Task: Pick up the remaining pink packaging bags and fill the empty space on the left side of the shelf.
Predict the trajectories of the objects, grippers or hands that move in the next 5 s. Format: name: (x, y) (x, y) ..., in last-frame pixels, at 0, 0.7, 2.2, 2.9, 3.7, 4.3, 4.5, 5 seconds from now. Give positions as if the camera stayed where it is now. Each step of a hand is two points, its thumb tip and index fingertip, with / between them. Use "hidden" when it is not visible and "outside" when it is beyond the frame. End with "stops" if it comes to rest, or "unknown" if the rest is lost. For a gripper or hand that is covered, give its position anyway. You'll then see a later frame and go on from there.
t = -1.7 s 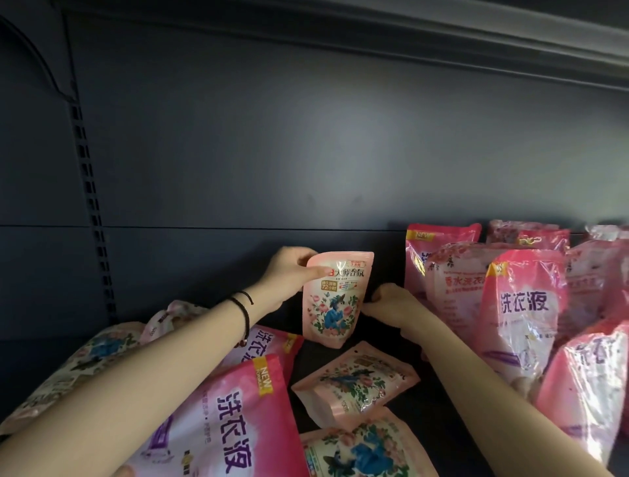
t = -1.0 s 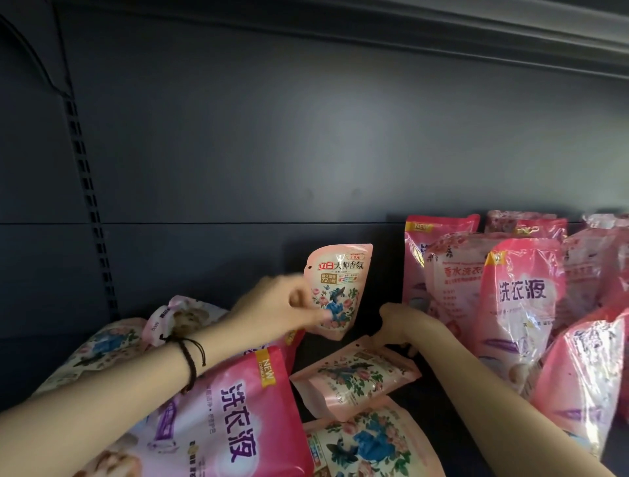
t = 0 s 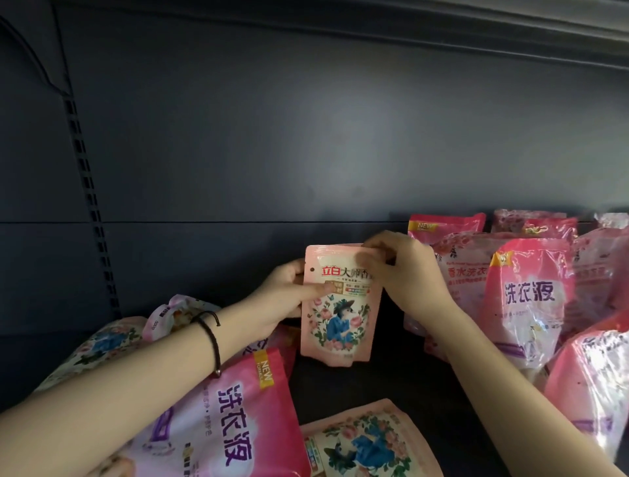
bright pink laundry detergent pouch: (206, 428) (206, 428) (328, 308) (350, 323) (347, 287) stops
small peach floral detergent pouch: (362, 446) (362, 446) (362, 446) (362, 446) (348, 467) (371, 361) (371, 366) (382, 387)
left hand: (334, 289)/(329, 269) (331, 302)/(325, 289) (315, 260)/(312, 257) (303, 321)/(293, 311) (302, 436)/(281, 419) (337, 364)/(339, 357) (334, 372)/(336, 373) (291, 399)/(284, 391)
right hand: (359, 253)/(360, 247) (330, 291)/(330, 273) (362, 261)/(346, 252) (369, 298)/(377, 274) (331, 475)/(331, 443) (403, 370)/(399, 349) (404, 366)/(408, 349) (405, 337)/(399, 298)

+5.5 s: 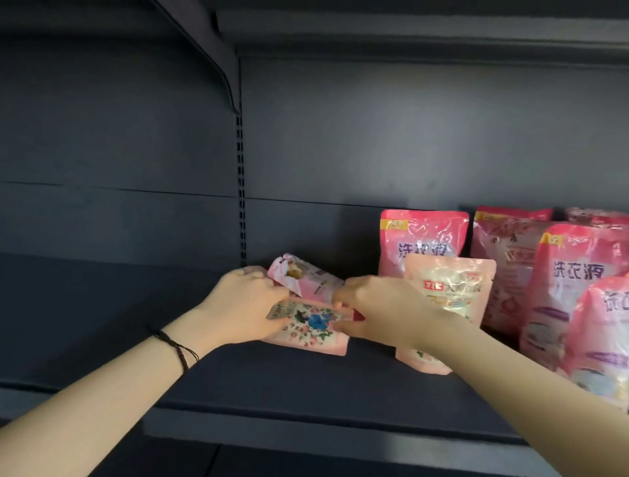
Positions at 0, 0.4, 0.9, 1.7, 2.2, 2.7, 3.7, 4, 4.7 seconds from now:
small peach floral detergent pouch: (303, 327) (298, 327) (288, 339) (319, 283) (456, 330) (474, 337) (449, 310) stops
bright pink laundry detergent pouch: (310, 280) (310, 280) (310, 280) (310, 280) (310, 280) (310, 280) (327, 292) (330, 297) (301, 256)
left hand: (294, 315)/(292, 296) (262, 305)/(253, 300) (259, 298)/(249, 306) (309, 244)/(317, 244) (436, 283)/(440, 277) (404, 267)/(395, 264) (293, 263)/(298, 253) (298, 251)/(301, 244) (310, 231)/(304, 234)
right hand: (332, 321)/(339, 306) (287, 310)/(305, 293) (279, 312)/(284, 309) (357, 255)/(345, 254) (491, 293)/(480, 294) (499, 261)/(493, 247) (344, 274)/(353, 273) (352, 282)/(360, 284) (304, 211)/(299, 192)

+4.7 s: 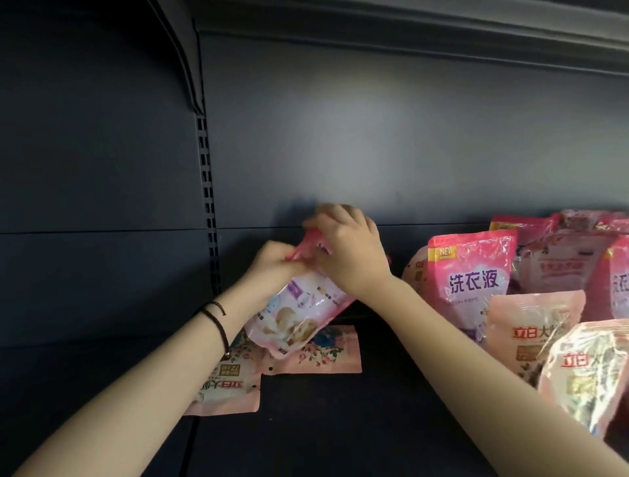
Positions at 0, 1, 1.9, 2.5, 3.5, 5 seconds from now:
bright pink laundry detergent pouch: (307, 300) (322, 274) (333, 278) (335, 250) stops
small peach floral detergent pouch: (316, 352) (316, 352) (316, 352) (316, 352) (319, 338) (354, 298)
left hand: (316, 266)/(311, 273) (314, 258)/(318, 263) (327, 263)/(325, 264) (263, 352)/(254, 326) (277, 327)/(272, 328) (155, 364)/(147, 344)
right hand: (313, 244)/(301, 218) (344, 261)/(348, 247) (357, 268)/(363, 254) (297, 335)/(295, 318) (335, 308)/(327, 313) (237, 344)/(212, 324)

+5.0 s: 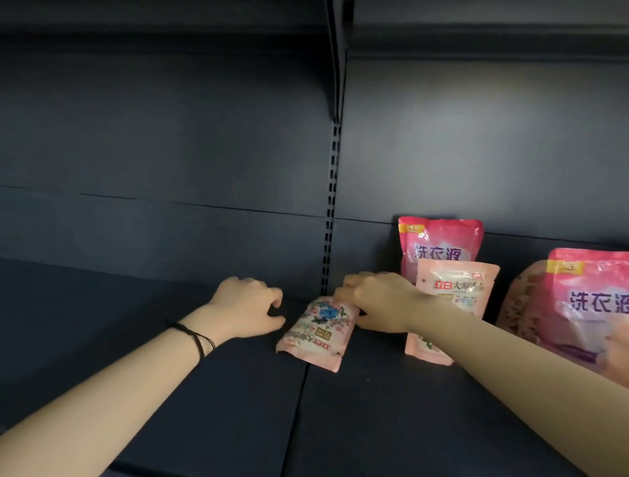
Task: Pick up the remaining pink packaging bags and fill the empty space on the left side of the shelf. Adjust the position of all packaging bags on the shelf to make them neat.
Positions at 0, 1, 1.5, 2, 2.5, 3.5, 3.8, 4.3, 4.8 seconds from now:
small peach floral detergent pouch: (319, 332) (310, 282) (329, 283) (457, 331) (465, 352) (471, 352) stops
left hand: (288, 315)/(281, 300) (267, 267)/(270, 273) (305, 249)/(312, 252) (426, 284)/(433, 287) (435, 307)/(428, 304) outside unknown
right hand: (349, 314)/(330, 295) (302, 268)/(304, 261) (350, 257)/(346, 257) (489, 294)/(483, 292) (500, 325)/(516, 304) outside unknown

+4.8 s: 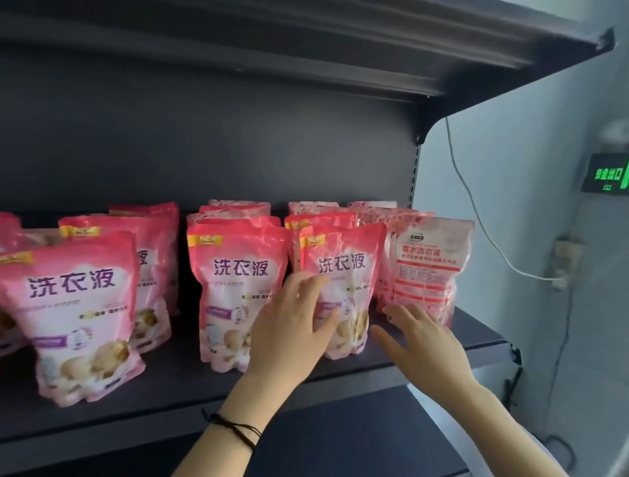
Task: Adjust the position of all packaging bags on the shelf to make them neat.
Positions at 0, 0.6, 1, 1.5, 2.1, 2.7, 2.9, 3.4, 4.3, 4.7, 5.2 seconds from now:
bright pink laundry detergent pouch: (342, 287) (339, 284) (338, 280) (345, 278) (229, 261) (64, 318) (83, 309) (79, 314) (76, 301) stops
left hand: (338, 308)/(328, 278) (338, 299)/(308, 254) (333, 295)/(314, 250) (342, 289)/(317, 240) (220, 275)/(160, 218) (19, 316)/outside (40, 302)/outside (25, 283)/outside (93, 205)/(100, 199) (99, 218)/(102, 217) (115, 211)/(116, 215)
right hand: (372, 326)/(382, 307) (371, 275)/(364, 283) (367, 269)/(358, 274) (376, 266)/(366, 270) (283, 237)/(266, 250) (124, 299)/(96, 302) (138, 292)/(113, 296) (129, 290)/(117, 282) (148, 216)/(146, 215) (147, 215)/(149, 215) (131, 203)/(156, 210)

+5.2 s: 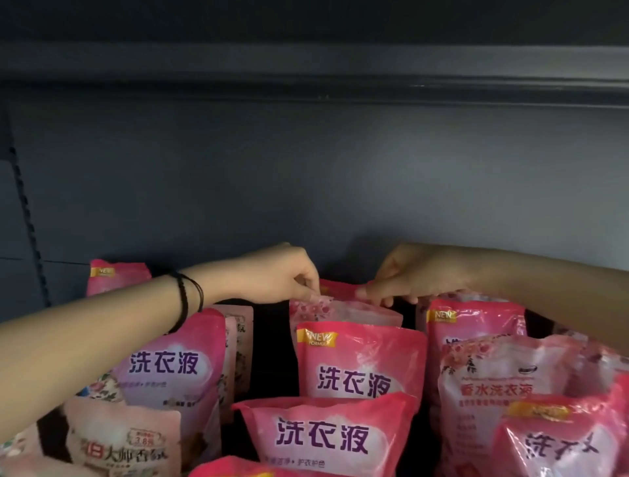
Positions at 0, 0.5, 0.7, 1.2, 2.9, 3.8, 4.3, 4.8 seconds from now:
pale pink perfumed detergent pouch: (344, 313) (343, 232) (340, 226) (402, 181) outside outside stops
left hand: (321, 298)/(319, 301) (318, 146)/(326, 156) (305, 128)/(317, 139) (320, 46)/(340, 53) outside outside unknown
right hand: (353, 299)/(386, 314) (386, 206)/(380, 205) (383, 192)/(372, 194) (488, 95)/(463, 109) outside outside unknown

